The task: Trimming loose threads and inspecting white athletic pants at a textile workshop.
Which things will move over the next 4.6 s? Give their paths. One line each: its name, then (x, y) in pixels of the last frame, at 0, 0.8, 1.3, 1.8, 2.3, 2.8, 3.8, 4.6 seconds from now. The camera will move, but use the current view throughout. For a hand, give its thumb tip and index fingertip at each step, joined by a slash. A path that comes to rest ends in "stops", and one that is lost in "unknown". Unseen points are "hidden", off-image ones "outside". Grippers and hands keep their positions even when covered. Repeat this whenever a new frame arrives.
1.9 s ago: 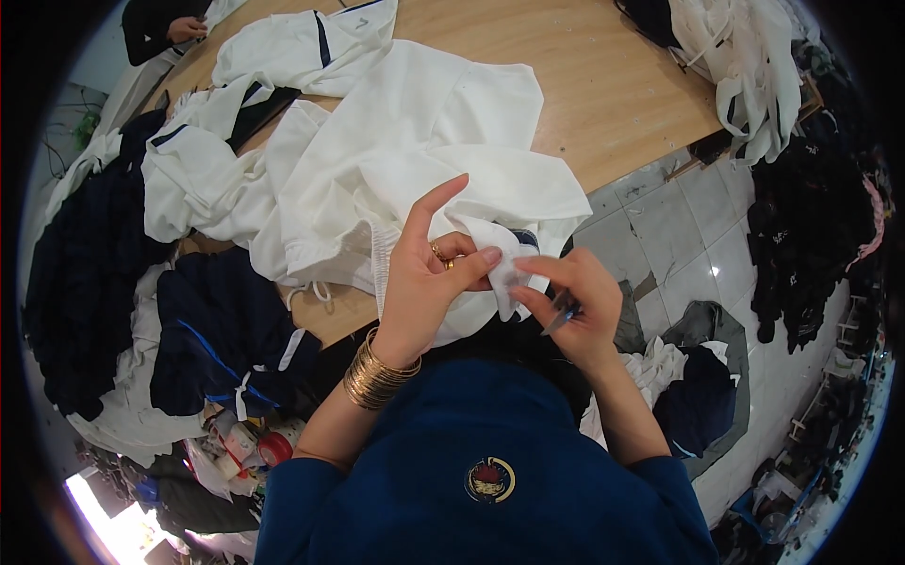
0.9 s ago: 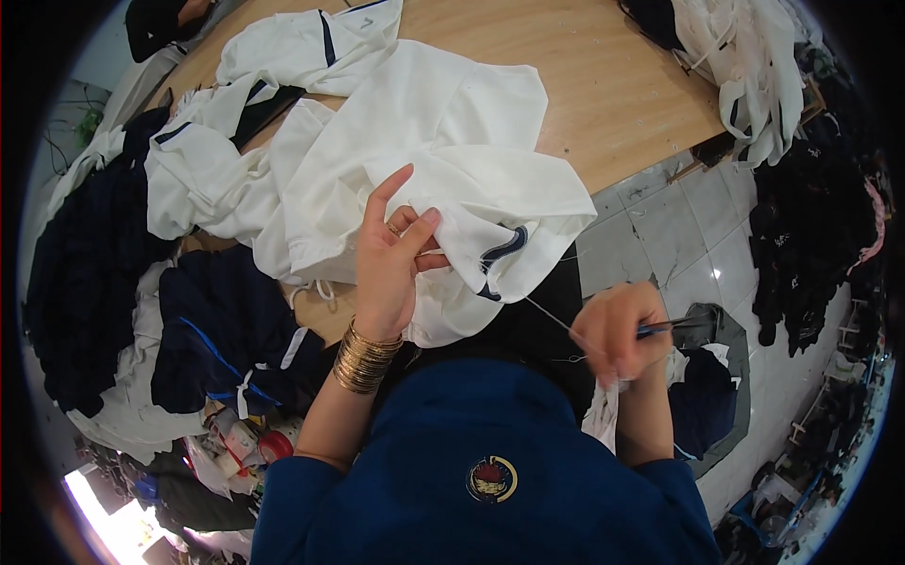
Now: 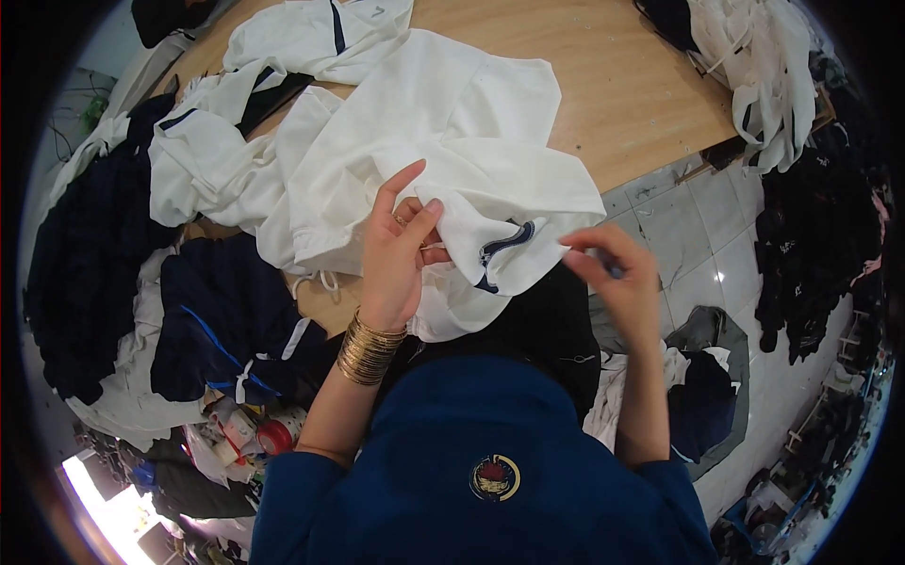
blue thread snips: (608, 261) (736, 266) (783, 302) (802, 310) (819, 309) (838, 336) (515, 286) (629, 252)
long loose white thread: hidden (621, 263) (655, 265) (641, 301) (637, 303) (665, 283) (483, 261) hidden
left hand: (437, 206)/(423, 168) (422, 203)/(410, 164) (407, 200)/(394, 165) (405, 216)/(399, 182) (479, 284)/(492, 258) (472, 279)/(474, 266) (472, 243)/(473, 239) (472, 229)/(472, 222)
right hand: (578, 253)/(583, 236) (727, 246)/(717, 240) (818, 287)/(813, 286) (809, 293)/(803, 277) (817, 267)/(809, 253) (865, 316)/(859, 294) (501, 293)/(517, 280) (600, 242)/(605, 238)

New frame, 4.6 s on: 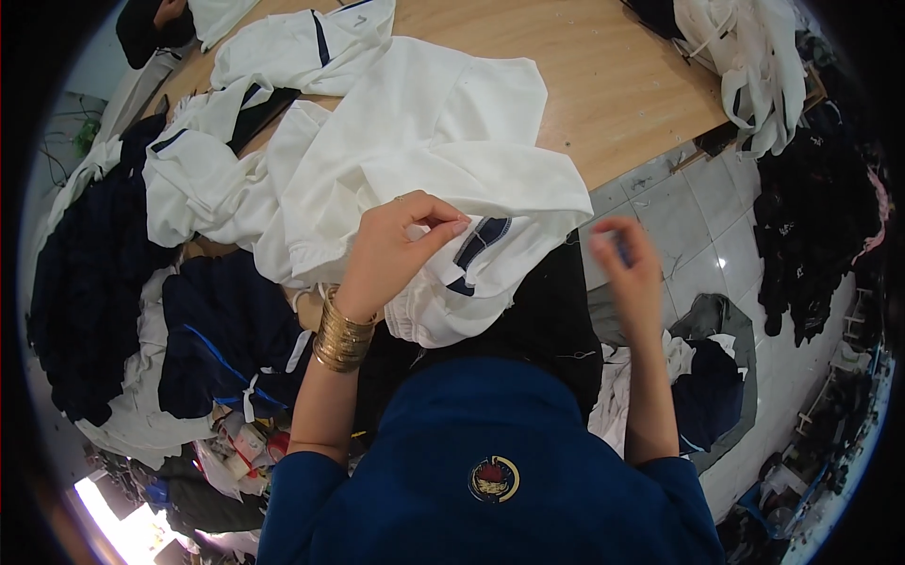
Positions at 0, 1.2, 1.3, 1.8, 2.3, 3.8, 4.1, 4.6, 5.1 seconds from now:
white athletic pants with navy stripe: (443, 181) (462, 174) (461, 178) (441, 193) (435, 187) (398, 204) (422, 195) (426, 177) (421, 179)
blue thread snips: (622, 247) (677, 246) (649, 245) (600, 256) (518, 284) (672, 143) (632, 135) (569, 156) (560, 161)
left hand: (463, 234)/(463, 227) (464, 223)/(468, 198) (460, 218)/(462, 195) (337, 187)/(339, 164) (381, 240)/(418, 213) (324, 173)/(335, 185) (373, 185)/(374, 193) (398, 200)/(395, 204) (402, 192)/(399, 198)
right hand: (592, 239)/(597, 235) (659, 239)/(665, 230) (629, 234)/(634, 224) (575, 247)/(576, 234) (507, 284)/(497, 260) (614, 133)/(608, 135) (578, 143)/(583, 146) (549, 166)/(551, 170) (530, 171)/(539, 158)

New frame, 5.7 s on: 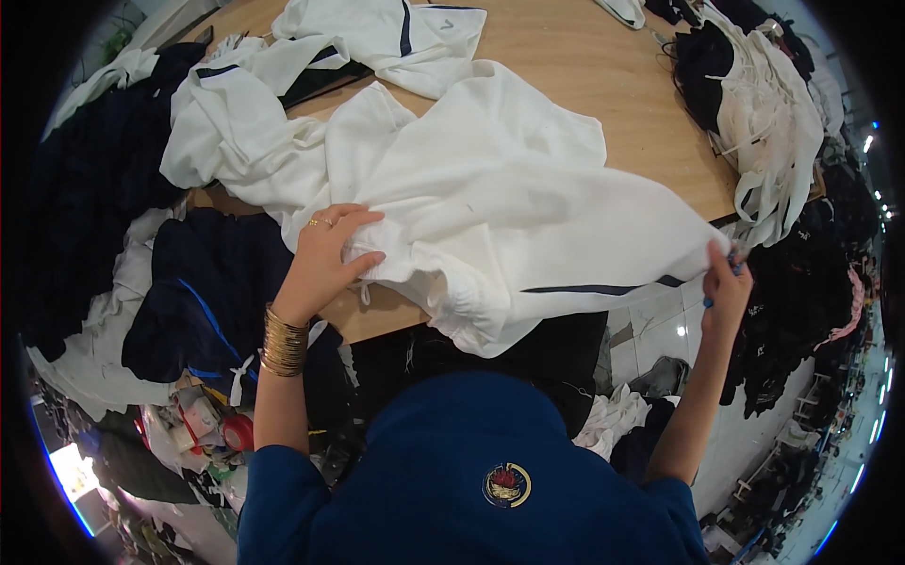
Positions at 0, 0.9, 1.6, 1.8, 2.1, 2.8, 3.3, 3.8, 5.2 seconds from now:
white athletic pants with navy stripe: (495, 219) (494, 210) (462, 169) (448, 160) (440, 155) (465, 162) (452, 157) (452, 157) (496, 171)
blue thread snips: (724, 275) (747, 316) (627, 142) (540, 152) (505, 167) (586, 177) (597, 133) (498, 214) (655, 167)
navy garment with bright blue stripe: (205, 297) (205, 297) (205, 297) (233, 314) (273, 274) (261, 241) stops
white fabric strip: hidden hidden hidden hidden hidden (191, 194) (120, 128) (410, 209) (612, 151)
left hand: (377, 252)/(377, 219) (519, 44)/(505, 38) (206, 269)/(211, 257) (153, 323)/(138, 332) (227, 245)/(212, 224) (184, 211)/(182, 206) (119, 137)/(124, 130) (342, 204)/(337, 193) (453, 275)/(478, 273)
right hand: (711, 241)/(717, 253) (716, 313)/(728, 302) (584, 138)/(588, 137) (502, 159)/(510, 152) (461, 173)/(471, 164) (552, 181)/(546, 164) (533, 150)/(525, 137) (453, 220)/(446, 230) (616, 163)/(618, 159)

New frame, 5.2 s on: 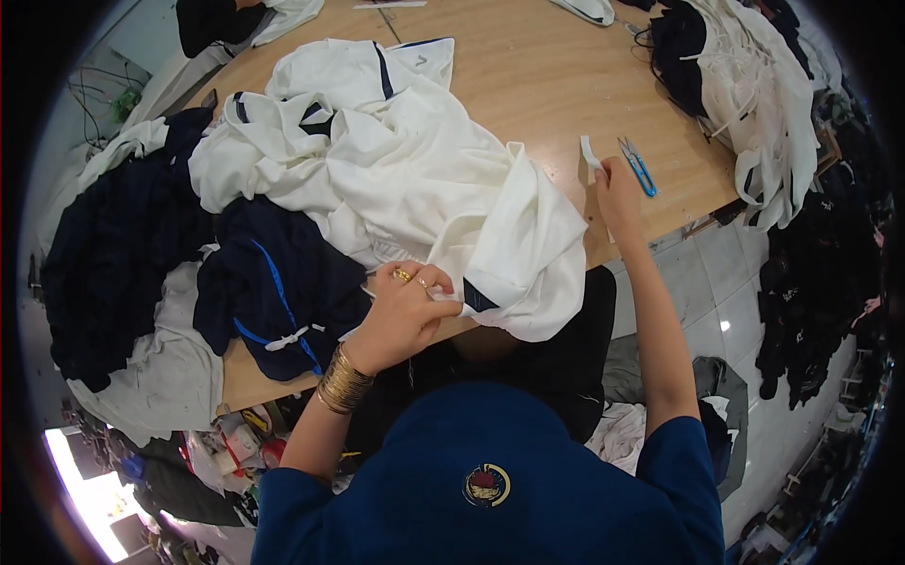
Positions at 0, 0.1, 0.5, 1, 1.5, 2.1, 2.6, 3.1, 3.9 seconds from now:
white athletic pants with navy stripe: (467, 205) (464, 205) (451, 203) (443, 202) (440, 208) (443, 193) (466, 199) (466, 194) (453, 206)
white fabric strip: (591, 160) (590, 161) (473, 209) (489, 228) (471, 263) (564, 265) (598, 238) (640, 165) (564, 249)
left hand: (433, 307)/(455, 303) (430, 301)/(451, 291) (452, 212)/(447, 195) (399, 203)/(404, 199) (435, 282)/(434, 266) (511, 232)/(510, 229) (574, 291)/(586, 240) (527, 244)/(540, 234) (551, 251)/(558, 216)
right hand: (596, 170)/(599, 165) (594, 168)/(595, 160) (509, 228)/(503, 200) (503, 246)/(499, 232) (474, 255)/(457, 233) (550, 252)/(551, 228) (592, 212)/(581, 215) (639, 166)/(626, 156) (560, 243)/(556, 246)

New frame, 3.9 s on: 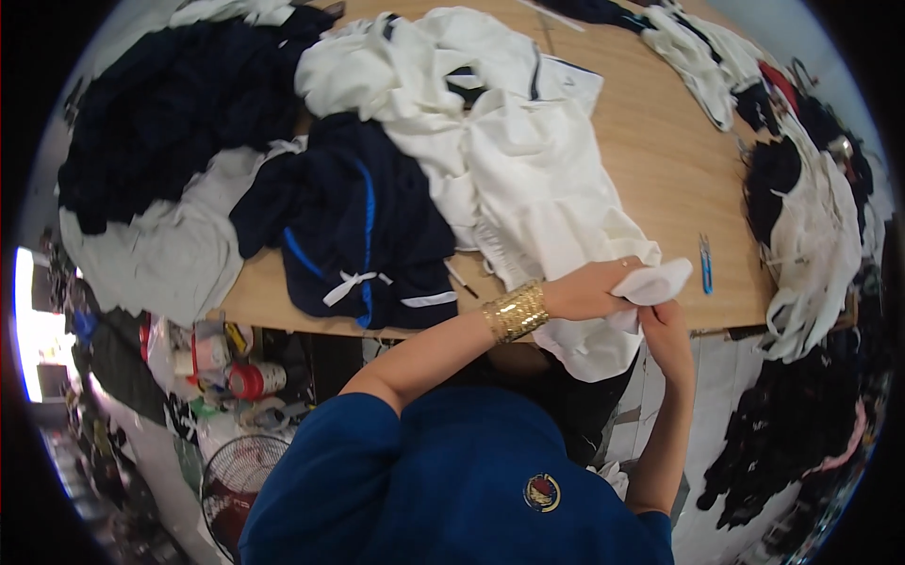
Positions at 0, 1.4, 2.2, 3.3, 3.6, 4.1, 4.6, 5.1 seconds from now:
white fabric strip: (639, 307) (612, 310) (611, 319) (596, 319) (605, 329) (608, 325) (619, 336) (634, 332)
left hand: (636, 305)/(651, 279) (601, 308)/(612, 298) (601, 318)/(599, 323) (595, 305)/(588, 317) (596, 327)/(595, 323) (601, 316)/(597, 328) (607, 330)/(609, 335) (583, 320)/(580, 305)
right hand: (640, 301)/(633, 301) (619, 313)/(624, 308) (610, 303)/(613, 310) (605, 326)/(613, 324) (604, 335)/(612, 327) (604, 337)/(618, 323) (624, 342)/(634, 340) (649, 329)/(650, 334)

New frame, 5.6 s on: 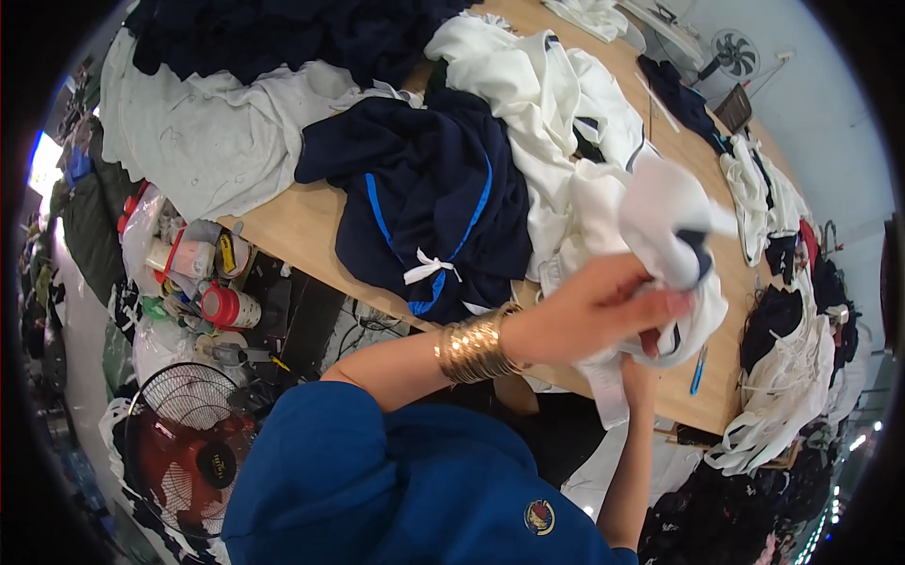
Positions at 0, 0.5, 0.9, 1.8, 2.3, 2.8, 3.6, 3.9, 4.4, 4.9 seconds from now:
white athletic pants with navy stripe: (629, 261) (514, 143) (473, 161) (487, 160) (487, 156) (482, 159) (483, 153) (485, 156) stops
white fabric strip: (714, 219) (451, 125) (356, 115) stops
left hand: (674, 297)/(678, 300) (365, 17)/(377, 32) (381, 219)/(380, 209) (427, 274)/(426, 259) (447, 282)/(444, 272) (466, 290)/(454, 272) (470, 292)/(458, 269) (467, 287)/(458, 263) (457, 268)/(451, 266) (342, 275)/(346, 268)
right hand: (621, 341)/(642, 315) (573, 121)/(584, 99) (452, 279)/(438, 260) (471, 277)/(471, 256) (474, 278)/(477, 265) (488, 278)/(493, 271) (489, 282)/(495, 274) (482, 291)/(491, 287) (500, 293)/(497, 275) (561, 306)/(564, 287)

